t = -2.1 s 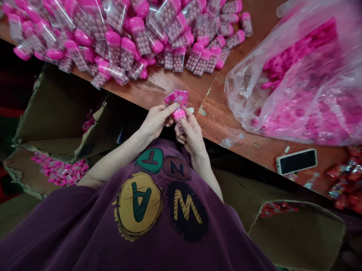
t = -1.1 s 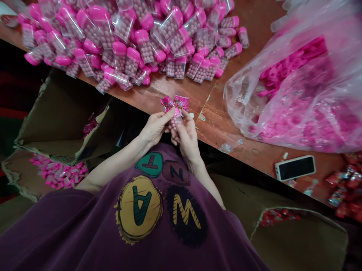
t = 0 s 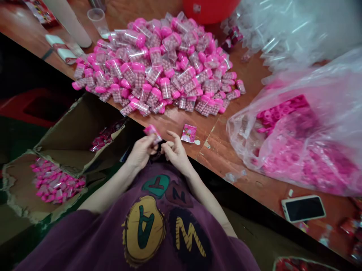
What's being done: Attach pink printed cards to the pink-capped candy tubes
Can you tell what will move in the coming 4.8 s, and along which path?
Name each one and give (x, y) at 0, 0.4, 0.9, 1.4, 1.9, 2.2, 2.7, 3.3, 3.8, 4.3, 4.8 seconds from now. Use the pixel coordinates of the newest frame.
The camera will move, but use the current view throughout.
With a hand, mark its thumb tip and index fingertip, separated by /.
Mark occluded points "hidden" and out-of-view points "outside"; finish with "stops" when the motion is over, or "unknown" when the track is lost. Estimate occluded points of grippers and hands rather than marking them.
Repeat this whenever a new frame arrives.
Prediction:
pink-capped candy tube: hidden hidden (193, 109) (202, 144) (188, 145) (186, 147) (188, 150) (191, 142) (199, 149) (197, 152) (196, 157)
pink printed card: hidden hidden hidden hidden hidden hidden (184, 134) (185, 144) (187, 138) (184, 139) (180, 138)
left hand: (153, 132)/(153, 140) (132, 131)/(134, 132) (170, 120)/(170, 123) (197, 145)/(191, 141) (179, 140)/(178, 143) (178, 141)/(178, 144) (186, 138)/(184, 146) (185, 149)/(180, 154) (190, 140)/(186, 145) (188, 138)/(184, 146) (182, 133)/(177, 142)
right hand: (163, 142)/(166, 132) (179, 100)/(175, 90) (195, 111)/(195, 106) (202, 143)/(202, 138) (188, 144)/(188, 132) (187, 141)/(185, 138) (187, 145)/(186, 142) (189, 142)/(188, 128) (189, 141)/(191, 149) (189, 142)/(187, 149) (197, 147)/(188, 149)

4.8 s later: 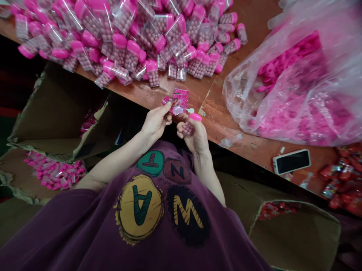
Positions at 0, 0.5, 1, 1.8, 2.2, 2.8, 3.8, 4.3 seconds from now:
pink-capped candy tube: (191, 124) (188, 124) (185, 119) (185, 121) (182, 122) (179, 123) (172, 118) (174, 119)
pink printed card: (172, 105) (172, 105) (173, 106) (174, 107) (173, 111) (174, 107) (165, 104) (171, 108)
left hand: (174, 99)/(169, 111) (174, 97)/(170, 112) (174, 100)/(172, 114) (186, 111)/(179, 120) (185, 115)/(180, 120) (185, 114)/(180, 123) (173, 104)/(173, 115) (178, 113)/(175, 124)
right hand: (192, 112)/(182, 117) (191, 113)/(182, 117) (187, 113)/(185, 113) (178, 122)/(186, 109) (179, 123)/(180, 109) (178, 122)/(183, 106) (171, 123)/(178, 110) (174, 120)/(179, 110)

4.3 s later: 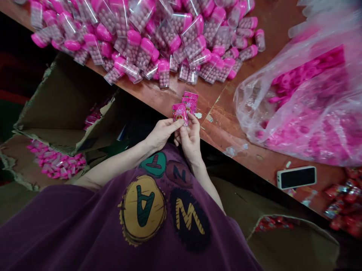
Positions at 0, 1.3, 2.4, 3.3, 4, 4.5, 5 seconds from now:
pink-capped candy tube: (163, 74) (205, 72) (210, 110) (199, 110) (204, 117) (198, 125) (188, 125)
pink printed card: hidden hidden (190, 110) (173, 107) (185, 114) (177, 110) (177, 111)
left hand: (187, 118)/(182, 128) (173, 109)/(177, 108) (195, 112)/(190, 116) (178, 108)/(172, 114) (192, 110)/(182, 120) (183, 100)/(175, 113) (184, 100)/(177, 116)
right hand: (181, 125)/(186, 114) (194, 79)/(198, 69) (197, 111)/(205, 106) (193, 109)/(198, 109) (190, 112)/(194, 108) (204, 113)/(196, 119) (189, 120)/(189, 119)

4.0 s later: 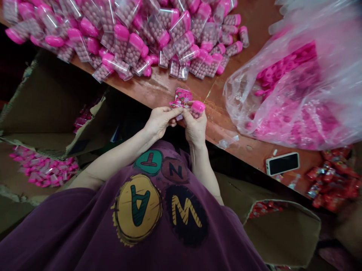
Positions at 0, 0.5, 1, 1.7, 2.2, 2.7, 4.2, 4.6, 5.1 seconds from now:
pink-capped candy tube: (196, 110) (191, 118) (182, 119) (183, 122) (180, 122) (181, 124) (174, 119) (149, 112) hidden
pink printed card: (178, 108) (170, 106) (170, 106) (169, 106) (172, 107) (176, 106) (170, 109) (146, 105) hidden
left hand: (185, 104)/(175, 114) (175, 95)/(168, 108) (176, 94)/(170, 112) (173, 95)/(166, 111) (178, 99)/(170, 113) (186, 104)/(179, 117) (180, 111)/(173, 125) (156, 111)/(154, 121) (105, 101)/(116, 102)
right hand: (183, 106)/(187, 103) (196, 107)/(188, 113) (182, 114)/(182, 114) (185, 117)/(187, 113) (177, 120)/(184, 112) (181, 118)/(182, 112) (177, 118)/(179, 113) (152, 114)/(154, 109) (169, 60)/(168, 58)

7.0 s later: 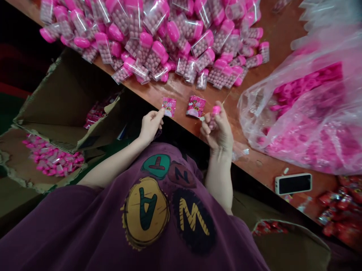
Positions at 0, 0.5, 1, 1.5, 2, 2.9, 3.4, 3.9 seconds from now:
pink-capped candy tube: (214, 117) (193, 118) (201, 125) (204, 128) (202, 130) (190, 133) (188, 138) (192, 141)
pink printed card: (169, 106) (182, 114) (187, 121) (191, 121) (185, 118) (185, 118) (184, 120) (187, 122)
left hand: (165, 110)/(163, 119) (181, 121)/(179, 129) (189, 125)/(184, 128) (196, 122)/(189, 130) (190, 113)/(181, 124) (188, 116)/(183, 126) (187, 113)/(180, 126) (191, 117)/(183, 128)
right hand: (215, 114)/(214, 102) (182, 118)/(193, 110) (187, 124)/(196, 113) (193, 123)/(197, 116) (213, 122)/(199, 114) (196, 127)/(197, 127) (181, 143)/(194, 131) (185, 142)/(199, 123)

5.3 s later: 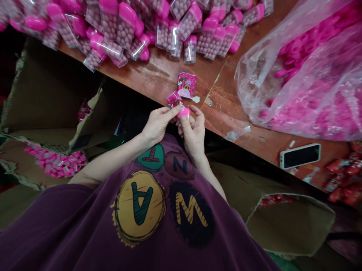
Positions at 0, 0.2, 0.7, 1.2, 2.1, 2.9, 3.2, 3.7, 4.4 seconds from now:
pink-capped candy tube: (184, 117) (182, 116) (178, 119) (178, 113) (176, 118) (175, 114) (175, 116) (175, 118) hidden
left hand: (185, 102)/(178, 113) (185, 101)/(181, 110) (182, 97)/(177, 107) (183, 105)/(181, 113) (184, 110)/(179, 118) (180, 100)/(177, 109) (181, 102)/(179, 111) (177, 111)/(179, 118) (88, 84)/(93, 90)
right hand: (183, 113)/(190, 107) (177, 118)/(190, 104) (177, 118)/(185, 105) (178, 118)/(186, 104) (175, 117)/(182, 106) (172, 118)/(180, 105) (175, 116)/(182, 105) (173, 117)/(180, 104) (191, 45)/(192, 48)

